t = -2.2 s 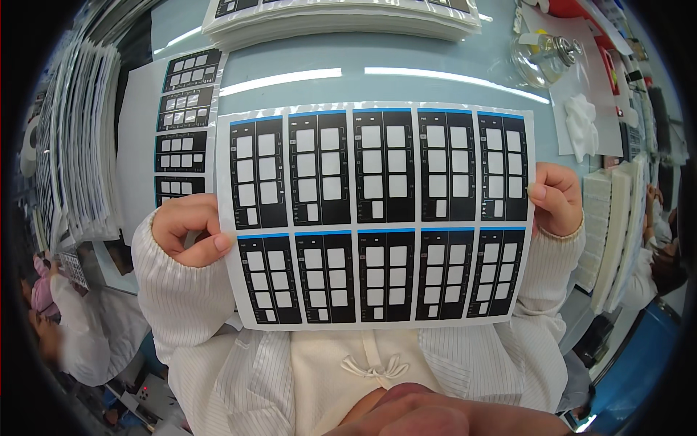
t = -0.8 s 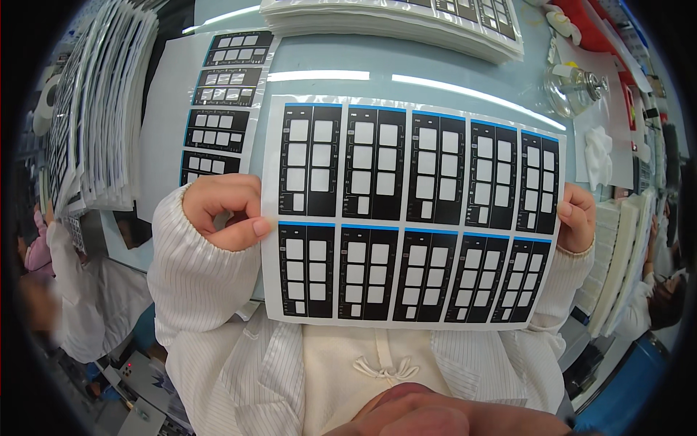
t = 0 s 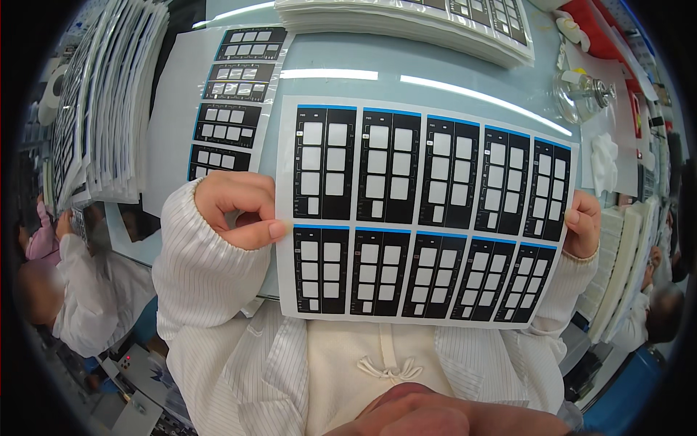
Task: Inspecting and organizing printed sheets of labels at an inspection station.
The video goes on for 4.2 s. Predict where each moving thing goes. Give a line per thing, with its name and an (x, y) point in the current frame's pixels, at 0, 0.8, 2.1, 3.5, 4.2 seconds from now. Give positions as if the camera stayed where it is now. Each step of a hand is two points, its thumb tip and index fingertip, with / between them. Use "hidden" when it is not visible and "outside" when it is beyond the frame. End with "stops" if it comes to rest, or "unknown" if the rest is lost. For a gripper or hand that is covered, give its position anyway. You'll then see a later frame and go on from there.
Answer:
printed sheet of black and blue labels: (415, 228) (412, 227) (425, 160) (455, 161) (450, 161)
left hand: (281, 235)/(265, 234) (278, 230)/(257, 231) (280, 205)/(267, 202) (271, 202)/(255, 200) (258, 195)/(247, 198)
right hand: (570, 211)/(562, 222) (569, 204)/(562, 218) (570, 194)/(563, 197) (572, 190)/(563, 188) (565, 189)/(556, 193)

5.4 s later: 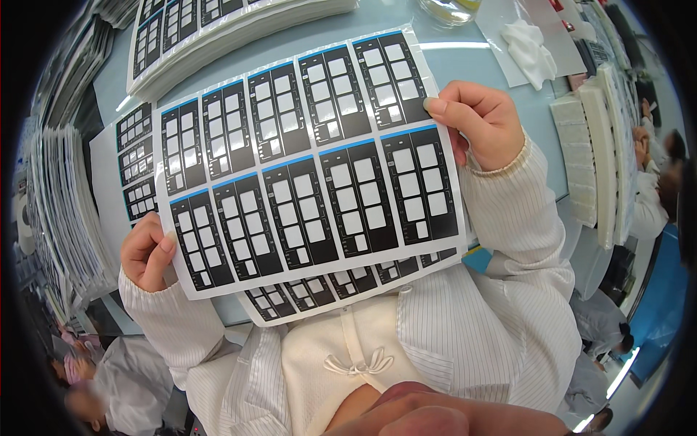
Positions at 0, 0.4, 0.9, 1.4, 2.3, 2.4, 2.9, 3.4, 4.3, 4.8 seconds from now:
left hand: (167, 241)/(167, 253) (170, 238)/(170, 250) (175, 241)/(172, 251) (181, 241)/(177, 251) (188, 244)/(184, 254) (190, 244)/(185, 254) (196, 246)/(188, 256) (199, 251)/(191, 259) stops
right hand: (433, 102)/(437, 124) (435, 103)/(438, 125) (442, 98)/(446, 117) (453, 99)/(457, 116) (467, 86)/(472, 103) (469, 85)/(476, 103) (472, 85)/(479, 102) (474, 84)/(482, 104) (468, 87)/(472, 105) (472, 86)/(480, 104)

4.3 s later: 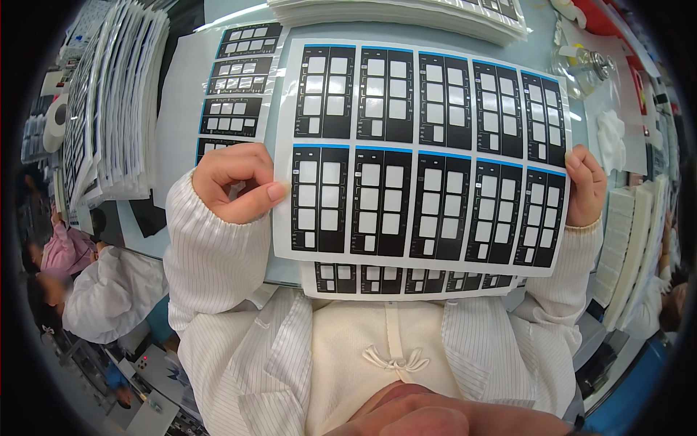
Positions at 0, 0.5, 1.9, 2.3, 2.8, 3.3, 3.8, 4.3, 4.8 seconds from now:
printed sheet of black and blue labels: (416, 148) (418, 146) (413, 147) (431, 151) (423, 154) (430, 143) (430, 48) outside outside
left hand: (281, 194)/(268, 197) (282, 198)/(269, 198) (274, 186)/(262, 194) (264, 188)/(257, 194) (260, 190)/(254, 193) (271, 190)/(266, 190) (274, 148)/(280, 159) (275, 147)/(288, 157) (279, 141)/(286, 149)
right hand: (570, 154)/(567, 169) (573, 156)/(573, 172) (566, 150)/(563, 166) (563, 153)/(556, 166) (559, 163)/(555, 178) (558, 157)/(550, 158) (573, 44)/(559, 31) outside outside

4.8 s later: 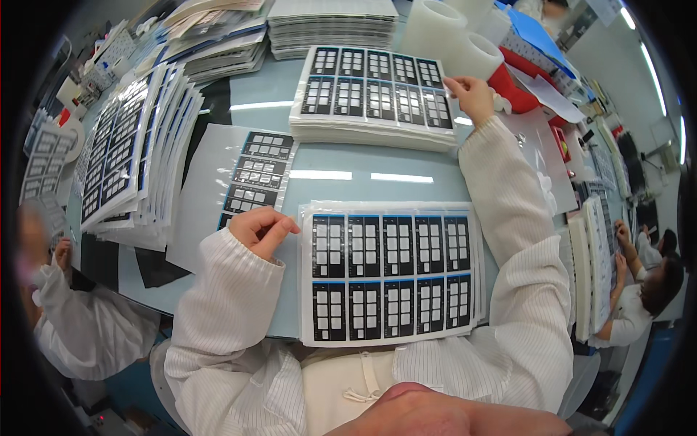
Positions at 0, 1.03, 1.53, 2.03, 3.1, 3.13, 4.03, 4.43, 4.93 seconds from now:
printed sheet of black and blue labels: (394, 278) (394, 278) (394, 278) (394, 278) (388, 273) (386, 275) (380, 265) (377, 264) (370, 265)
clear plastic protective film: (394, 278) (422, 260) (421, 259) (442, 259) (425, 265) (423, 267) (407, 275) (399, 284) (371, 296)
left hand: (290, 225)/(292, 232) (446, 236)/(450, 203) (447, 237)/(449, 206) (444, 235)/(460, 211) (410, 269)/(422, 262) (407, 273)/(420, 265) (383, 299)/(398, 291) (372, 308)/(384, 303) (331, 336)/(344, 332)
right hand: (446, 81)/(450, 84) (459, 239)/(463, 206) (456, 223)/(459, 203) (460, 222)/(462, 199) (451, 212)/(454, 212) (452, 211)/(455, 211) (452, 205)/(455, 211) (457, 201)/(459, 203) (457, 204)/(460, 207)

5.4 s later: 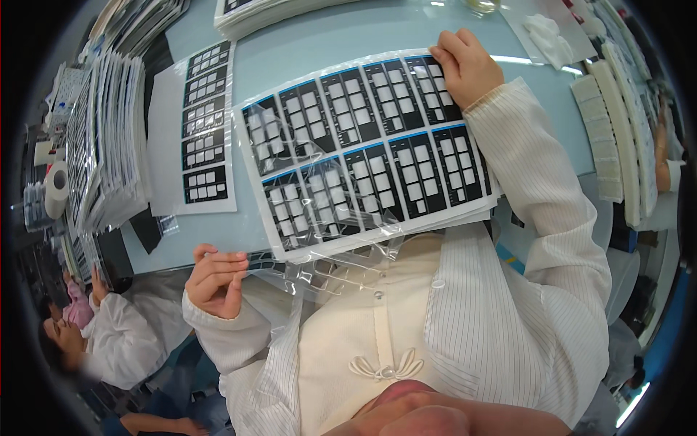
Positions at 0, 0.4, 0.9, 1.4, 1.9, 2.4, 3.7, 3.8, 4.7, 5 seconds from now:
printed sheet of black and blue labels: (359, 150) (369, 139) (366, 123) (375, 137) (379, 158) (376, 156) (378, 169) (379, 168) (373, 170) (374, 172)
clear plastic protective film: (316, 223) (271, 281) (262, 330) (251, 336) hidden hidden hidden hidden hidden hidden
left hand: (244, 273)/(246, 274) (207, 306)/(207, 316) (231, 350)/(239, 353) (185, 364)/(182, 365) (319, 277)/(266, 185) (266, 239)/(239, 162) (241, 160)/(230, 168) (240, 160)/(230, 168) (233, 170)/(225, 173) (232, 172)/(223, 175)
right hand: (437, 49)/(444, 54) (443, 49)/(453, 54) (451, 42)/(460, 48) (452, 41)/(450, 51) (447, 54)/(449, 64) (450, 51)/(450, 62) (485, 107)/(484, 108) stops

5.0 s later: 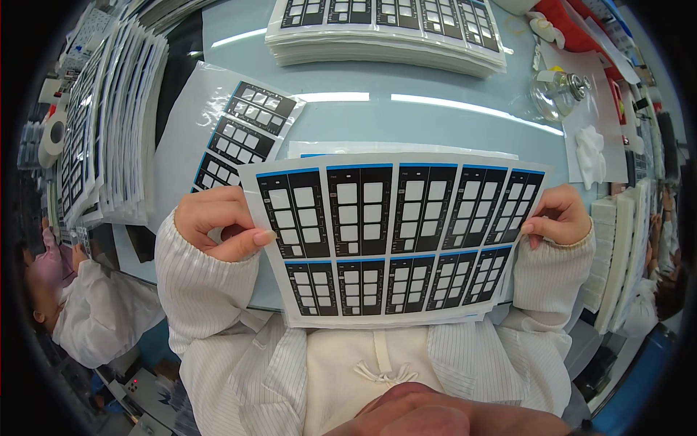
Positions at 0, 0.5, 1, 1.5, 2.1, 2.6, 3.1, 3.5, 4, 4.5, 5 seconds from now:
printed sheet of black and blue labels: (406, 255) (405, 255) (412, 253) (410, 253) (411, 250) (393, 247) (394, 242) (398, 247) (391, 244) (418, 239) (415, 242)
left hand: (267, 242)/(253, 236) (264, 240)/(256, 233) (262, 237)/(257, 229) (259, 234)/(252, 229) (256, 229)/(246, 224) (252, 224)/(244, 220) (251, 212)/(244, 215) (276, 243)/(270, 228) (277, 249)/(271, 241) (277, 252)/(262, 252) (266, 246)/(249, 249)
right hand: (526, 228)/(526, 226) (525, 229)/(525, 226) (524, 232)/(526, 230) (521, 235)/(523, 234) (518, 233)/(519, 232) (510, 226)/(510, 229) (515, 230)/(512, 218) (508, 227)/(508, 231) (497, 228)/(502, 236) (518, 236)/(523, 247) (525, 242)/(530, 251)

